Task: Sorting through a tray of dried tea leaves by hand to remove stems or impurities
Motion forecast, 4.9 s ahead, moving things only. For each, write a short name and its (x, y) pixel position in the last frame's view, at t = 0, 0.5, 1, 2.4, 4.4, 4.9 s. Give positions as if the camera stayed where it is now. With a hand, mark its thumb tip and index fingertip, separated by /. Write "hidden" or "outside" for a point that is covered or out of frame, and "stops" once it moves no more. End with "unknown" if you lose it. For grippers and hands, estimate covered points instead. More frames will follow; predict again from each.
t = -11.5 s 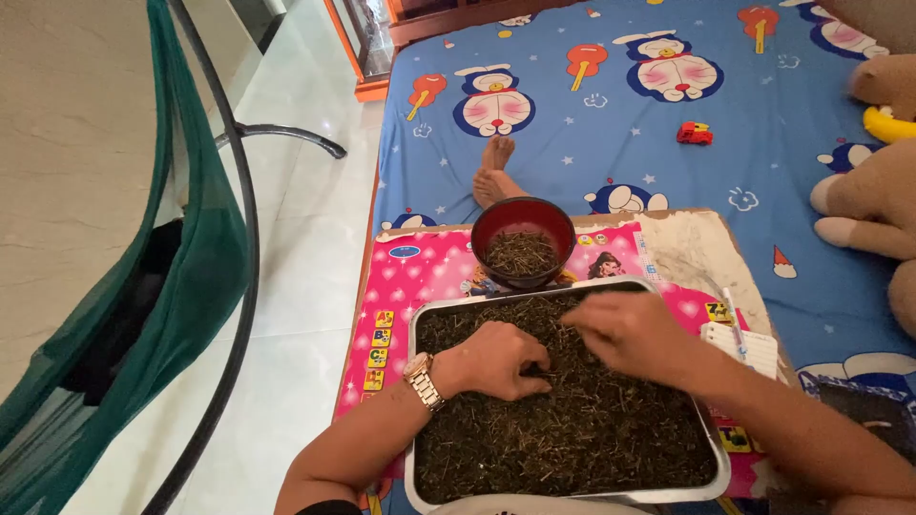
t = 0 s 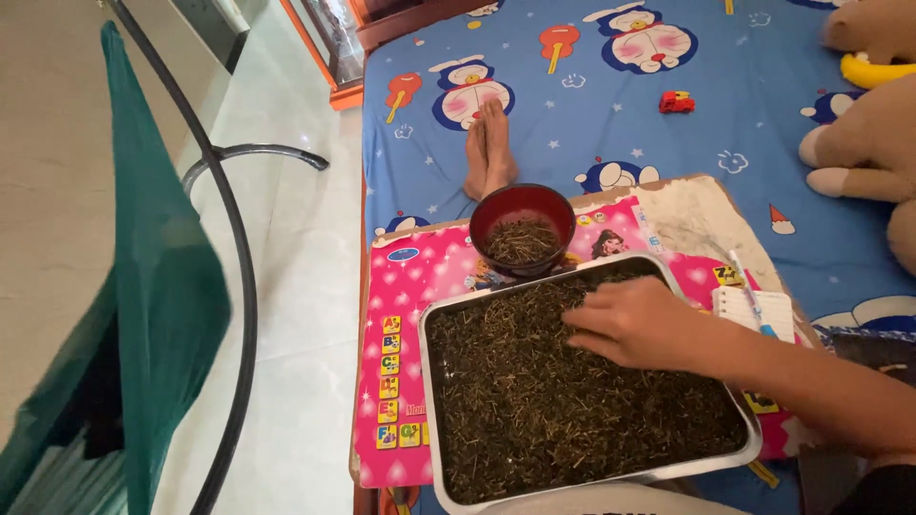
right hand: (572, 339)/(567, 326) (594, 375)/(605, 354) (606, 380)/(607, 363) (577, 363)/(572, 346) unknown

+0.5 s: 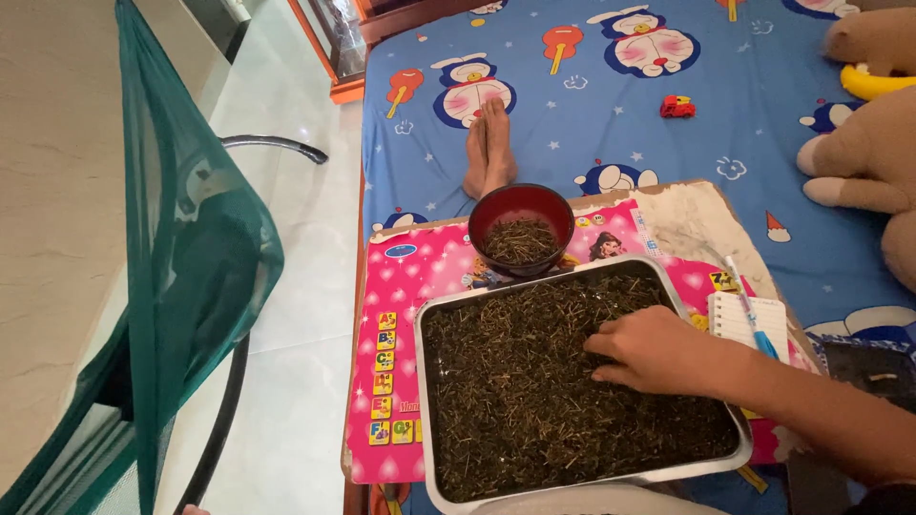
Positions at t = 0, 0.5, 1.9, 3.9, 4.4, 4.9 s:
right hand: (594, 376)/(605, 355) (605, 382)/(607, 365) (577, 364)/(572, 347) unknown

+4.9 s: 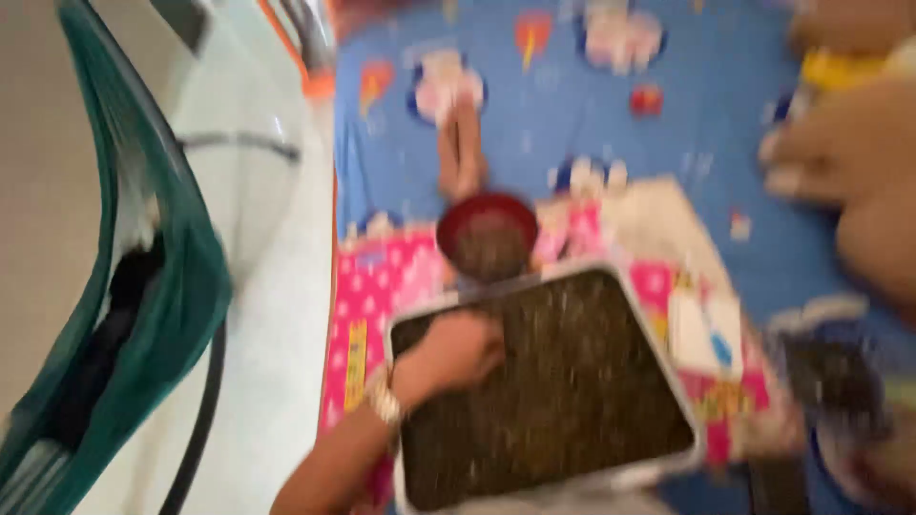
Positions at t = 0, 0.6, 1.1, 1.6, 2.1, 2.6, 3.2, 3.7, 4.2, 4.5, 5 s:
left hand: (498, 356)/(489, 351) (486, 383)/(488, 381) (491, 404)/(492, 403) (489, 400)/(490, 400) (470, 296)/(473, 299) (449, 445)/(459, 371) (486, 432)/(504, 361) (480, 489)/(519, 448) (496, 432)/(501, 429) (512, 398)/(508, 380) (504, 385)/(503, 384)
right hand: (884, 277)/(882, 284) (674, 387)/(643, 361) (523, 422)/(526, 415) (516, 423)/(520, 420) (511, 409)/(521, 407) (554, 430)/(544, 363) (550, 428)/(513, 363) (590, 487)/(547, 422) (553, 427)/(547, 429) (525, 408)/(529, 402) (519, 401)/(524, 399)

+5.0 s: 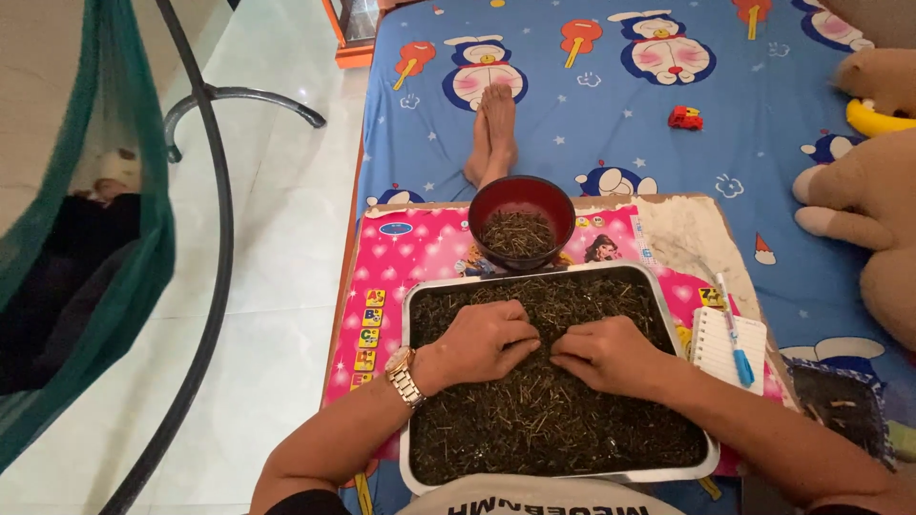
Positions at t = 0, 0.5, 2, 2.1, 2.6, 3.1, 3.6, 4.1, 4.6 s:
left hand: (538, 340)/(537, 339) (539, 341)/(538, 338) (546, 341)/(541, 340) (546, 336)/(544, 333) (546, 259)/(550, 236) (537, 364)/(539, 355) (534, 348)/(536, 343) (516, 240)/(518, 229) (434, 300)/(436, 281)

